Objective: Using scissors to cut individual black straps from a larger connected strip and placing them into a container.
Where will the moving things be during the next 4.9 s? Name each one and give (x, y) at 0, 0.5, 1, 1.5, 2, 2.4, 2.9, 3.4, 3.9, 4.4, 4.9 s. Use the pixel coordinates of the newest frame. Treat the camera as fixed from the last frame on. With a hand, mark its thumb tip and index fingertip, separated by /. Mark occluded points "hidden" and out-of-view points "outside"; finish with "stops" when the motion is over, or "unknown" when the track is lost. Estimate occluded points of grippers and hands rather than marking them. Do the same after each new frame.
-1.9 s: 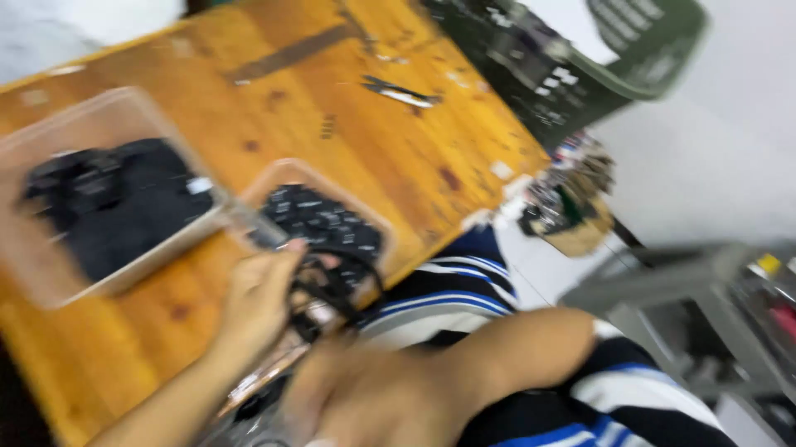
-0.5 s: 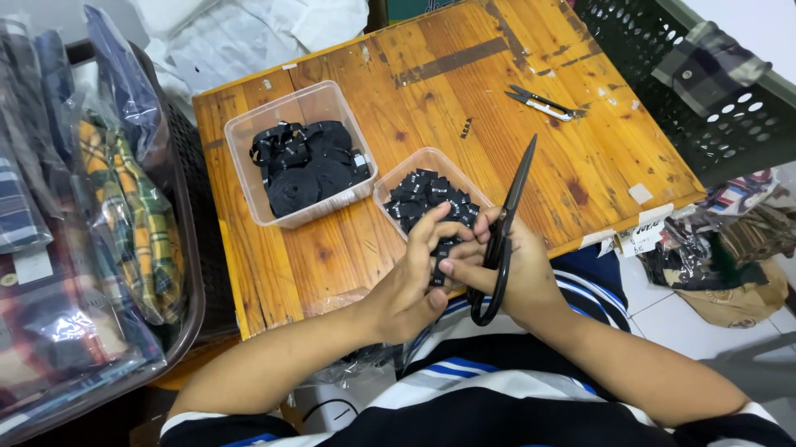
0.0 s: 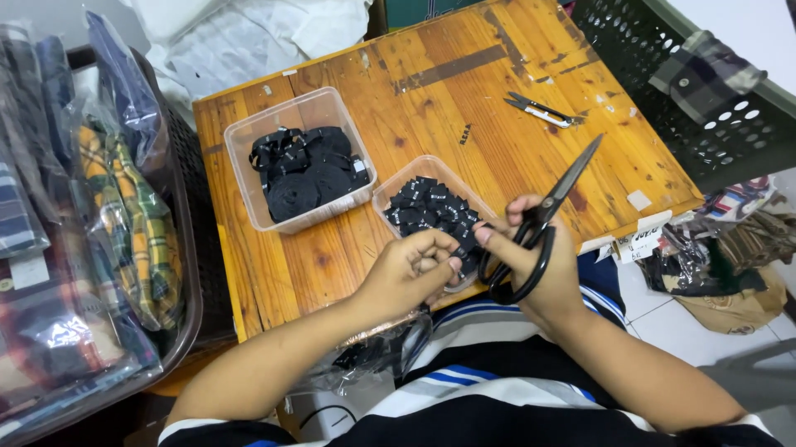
large black scissors: (539, 220) (522, 311) (531, 310) (501, 285) (492, 284) (489, 282) (491, 281) (492, 282) (492, 283) (509, 270) (490, 233)
black printed label strip: (465, 256) (434, 232) (435, 227) (426, 220) (443, 241) (439, 240) (440, 240) (440, 240) (441, 241) (439, 242) (450, 255)
left hand: (456, 265)/(461, 240) (436, 235)/(443, 230) (433, 229)/(441, 224) (417, 221)/(425, 217) (438, 240)/(447, 242) (437, 240)/(447, 244) (440, 239)/(449, 244) (439, 240)/(448, 244) (439, 240)/(448, 244) (438, 241)/(447, 244) (447, 255)/(457, 263)
right hand: (478, 233)/(507, 211) (506, 337)/(498, 278) (519, 359)/(512, 290) (520, 306)/(475, 291) (503, 284)/(461, 276) (496, 285)/(464, 281) (499, 286)/(477, 296) (498, 288)/(479, 298) (498, 288)/(481, 302) (515, 282)/(490, 290) (453, 262)/(469, 237)

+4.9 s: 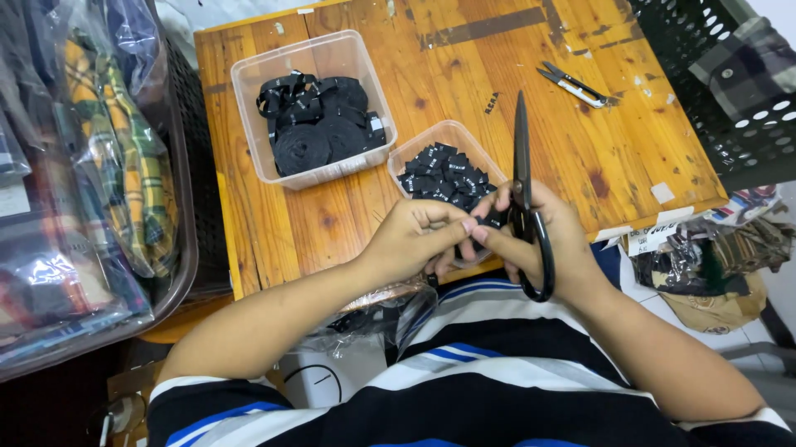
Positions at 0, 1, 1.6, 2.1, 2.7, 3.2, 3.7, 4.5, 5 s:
large black scissors: (522, 206) (545, 217) (535, 264) (550, 290) (542, 264) (514, 255) stops
black printed label strip: (475, 226) (487, 225) (467, 213) (455, 190) (461, 190) (464, 202) stops
left hand: (472, 226)/(481, 236) (478, 233)/(478, 223) (466, 216)/(475, 208) (448, 188)/(452, 186) (454, 189)/(459, 188) (462, 201)/(466, 204) stops
right hand: (478, 233)/(499, 208) (513, 218)/(521, 214) (528, 298)/(512, 272) (515, 327)/(504, 256) (603, 318)/(519, 250) (561, 283)/(487, 263) (521, 262)/(489, 249) (516, 269)/(493, 250) (516, 276)/(495, 251)

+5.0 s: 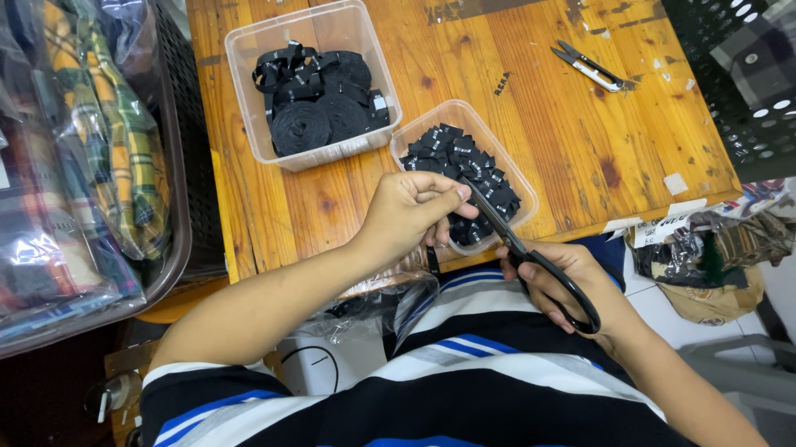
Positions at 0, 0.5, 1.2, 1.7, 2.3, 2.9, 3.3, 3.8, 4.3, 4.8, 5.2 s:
large black scissors: (517, 250) (562, 213) (558, 201) (549, 261) (544, 266) (539, 255) (531, 251) stops
black printed label strip: (469, 191) (493, 231) (495, 226) (476, 202) (479, 191) (466, 177) (475, 187) stops
left hand: (467, 190)/(471, 192) (484, 224)/(487, 227) (485, 233)/(489, 232) (469, 204)/(477, 197) (469, 195)/(475, 191) (459, 180)/(461, 174) (469, 189)/(469, 182) (475, 196)/(474, 186) stops
right hand: (521, 268)/(500, 241) (544, 248)/(537, 216) (513, 218)/(537, 193) (529, 290)/(517, 254) (544, 283)/(523, 247) (552, 270)/(513, 248) (549, 270)/(510, 251) (540, 268)/(506, 249) stops

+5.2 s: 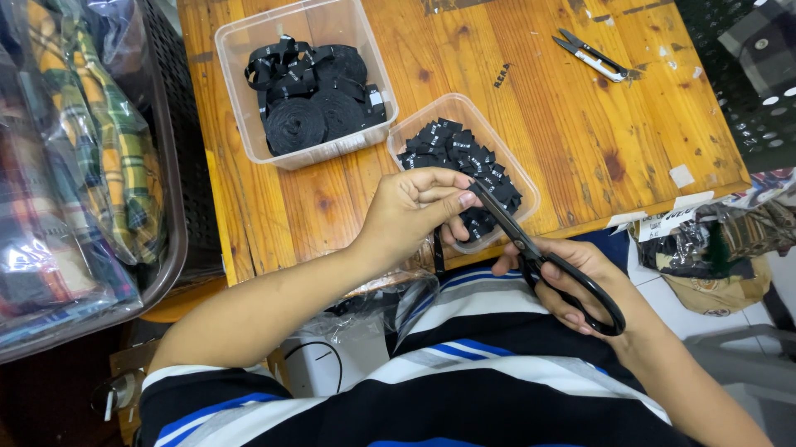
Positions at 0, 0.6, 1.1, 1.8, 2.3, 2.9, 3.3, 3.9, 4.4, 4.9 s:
large black scissors: (527, 251) (526, 251) (556, 227) (568, 169) (562, 256) (569, 289) (549, 260) (532, 251) stops
black printed label strip: (474, 191) (472, 191) (470, 198) (496, 208) (482, 204) (476, 198) (470, 184) (476, 187) (478, 191) (478, 197)
left hand: (474, 195)/(475, 183) (473, 195)/(473, 183) (469, 199)/(472, 186) (483, 224)/(484, 205) (474, 208)/(476, 197) (471, 201)/(472, 199) (462, 191)/(465, 181) (465, 190)/(471, 182) (470, 195)/(475, 189) (471, 198)/(477, 194)
right hand: (539, 267)/(508, 247) (539, 269)/(507, 244) (551, 251)/(527, 217) (518, 192)/(532, 169) (541, 306)/(532, 256) (541, 340)/(538, 233) (559, 307)/(525, 249) (571, 304)/(513, 255) (580, 284)/(506, 252) (572, 272)/(508, 256)

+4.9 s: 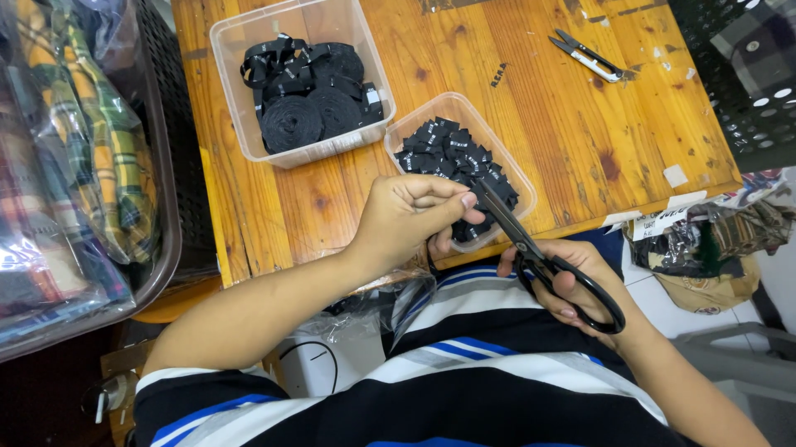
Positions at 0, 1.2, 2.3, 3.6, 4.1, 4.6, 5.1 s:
large black scissors: (526, 248) (522, 246) (540, 235) (562, 270) (523, 257) (521, 249) (518, 246)
black printed label strip: (476, 195) (472, 192) (470, 194) (479, 205) (466, 175) (469, 183) (470, 190)
left hand: (470, 196)/(475, 192) (469, 195)/(473, 193) (466, 193)/(471, 193) (474, 208)/(479, 204) (459, 183)/(462, 172) (463, 187)/(468, 182) (466, 191)/(471, 188)
right hand: (570, 270)/(505, 255) (547, 258)/(499, 247) (544, 260)/(515, 237) (516, 328)/(513, 268) (529, 301)/(515, 242) (567, 298)/(497, 240) (548, 264)/(489, 238)

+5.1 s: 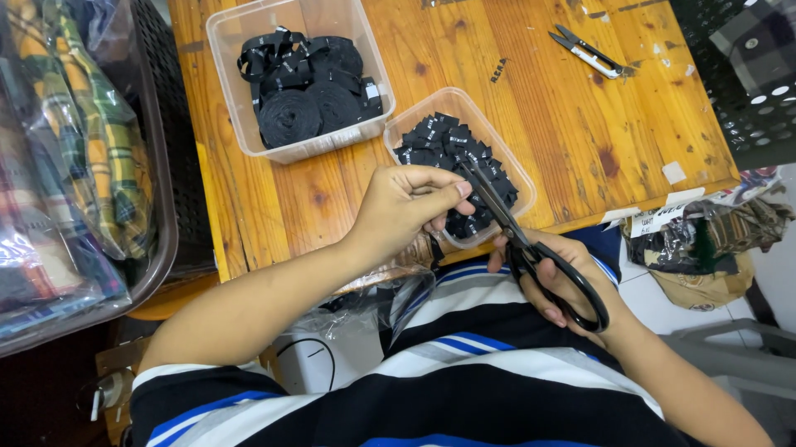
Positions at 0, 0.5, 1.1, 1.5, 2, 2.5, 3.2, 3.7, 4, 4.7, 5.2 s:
large black scissors: (519, 242) (518, 242) (532, 237) (549, 192) (576, 180) (559, 258) (530, 243) (528, 241) (525, 240) (522, 237) (520, 236)
black printed label strip: (470, 186) (470, 186) (468, 188) (487, 210) (495, 205) (481, 200) (463, 164) (461, 166) (468, 176) (468, 181) (469, 183)
left hand: (466, 187)/(471, 184) (466, 188)/(471, 185) (464, 185)/(470, 183) (481, 218)/(481, 204) (486, 224)/(488, 213) (475, 205)/(480, 201) (456, 168)/(463, 160) (456, 166)/(462, 160) (464, 177)/(469, 172) (466, 184)/(473, 177) (467, 185)/(474, 179)
right hand: (549, 260)/(489, 234) (532, 252)/(492, 240) (536, 254)/(503, 234) (505, 206)/(532, 192) (522, 189)/(553, 180) (515, 316)/(534, 226) (566, 270)/(504, 241) (562, 266)/(498, 241) (559, 265)/(491, 239) (562, 254)/(496, 259) (555, 252)/(501, 261)

